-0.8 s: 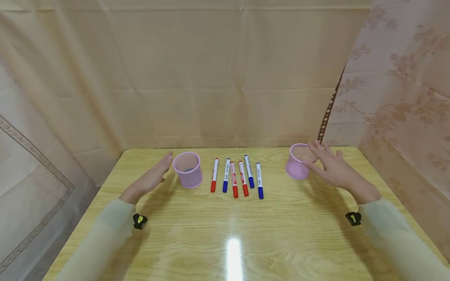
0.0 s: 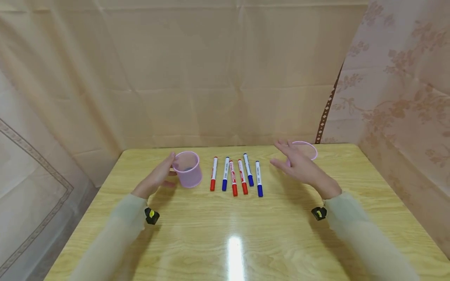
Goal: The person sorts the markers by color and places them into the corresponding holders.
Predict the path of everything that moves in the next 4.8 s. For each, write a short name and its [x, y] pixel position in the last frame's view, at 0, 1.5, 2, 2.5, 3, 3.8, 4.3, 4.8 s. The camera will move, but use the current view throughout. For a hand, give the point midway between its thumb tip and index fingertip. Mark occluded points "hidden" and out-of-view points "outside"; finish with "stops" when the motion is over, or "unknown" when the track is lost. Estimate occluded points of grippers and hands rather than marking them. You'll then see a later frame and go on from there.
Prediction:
white marker with blue cap: [259, 179] [259, 179] [260, 178] [265, 179] [265, 179] [263, 176] [255, 173] [244, 168]
right hand: [273, 151] [261, 166] [259, 168] [261, 171] [261, 170] [257, 165] [247, 161] [236, 157]

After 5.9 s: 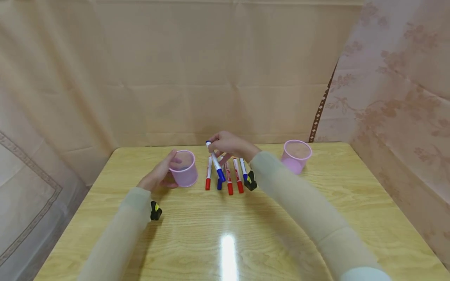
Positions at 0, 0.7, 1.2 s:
white marker with blue cap: [216, 162] [200, 155] [194, 148]
right hand: [208, 148] [196, 140] [194, 131]

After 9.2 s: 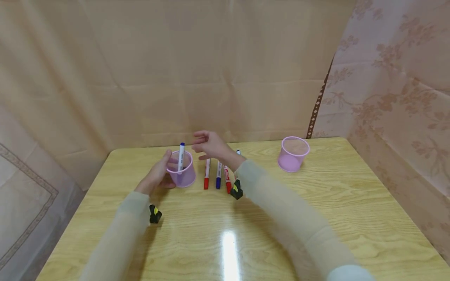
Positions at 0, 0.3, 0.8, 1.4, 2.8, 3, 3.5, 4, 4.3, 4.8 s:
white marker with blue cap: hidden [242, 167] [242, 167] [242, 167] [242, 169] [243, 169] [244, 167] [242, 165] [240, 163] [231, 161]
right hand: [194, 141] [213, 135] [236, 148] [238, 155] [240, 164] [240, 164] [243, 163] [240, 159] [237, 157] [227, 153]

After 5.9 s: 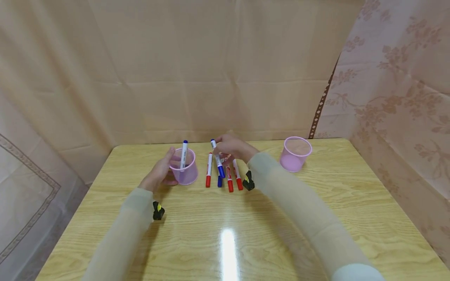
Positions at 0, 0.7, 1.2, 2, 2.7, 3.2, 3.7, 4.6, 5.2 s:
white marker with blue cap: [218, 158] [207, 154] [199, 152] [191, 145] [189, 147] [188, 147] [188, 148] [186, 150] [185, 151]
right hand: [214, 149] [205, 142] [198, 139] [195, 130] [191, 132] [190, 132] [189, 133] [188, 135] [186, 137]

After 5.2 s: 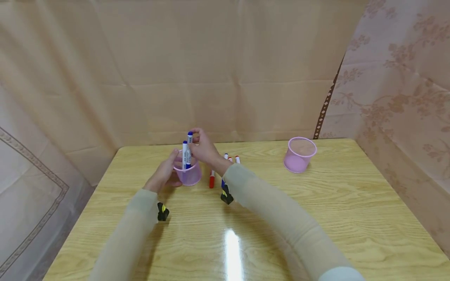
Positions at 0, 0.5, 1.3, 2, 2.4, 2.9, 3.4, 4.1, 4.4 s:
white marker with blue cap: [189, 152] [187, 152] [185, 155] [184, 157] stops
right hand: [190, 138] [188, 138] [184, 141] [185, 142] [184, 145] [184, 148] stops

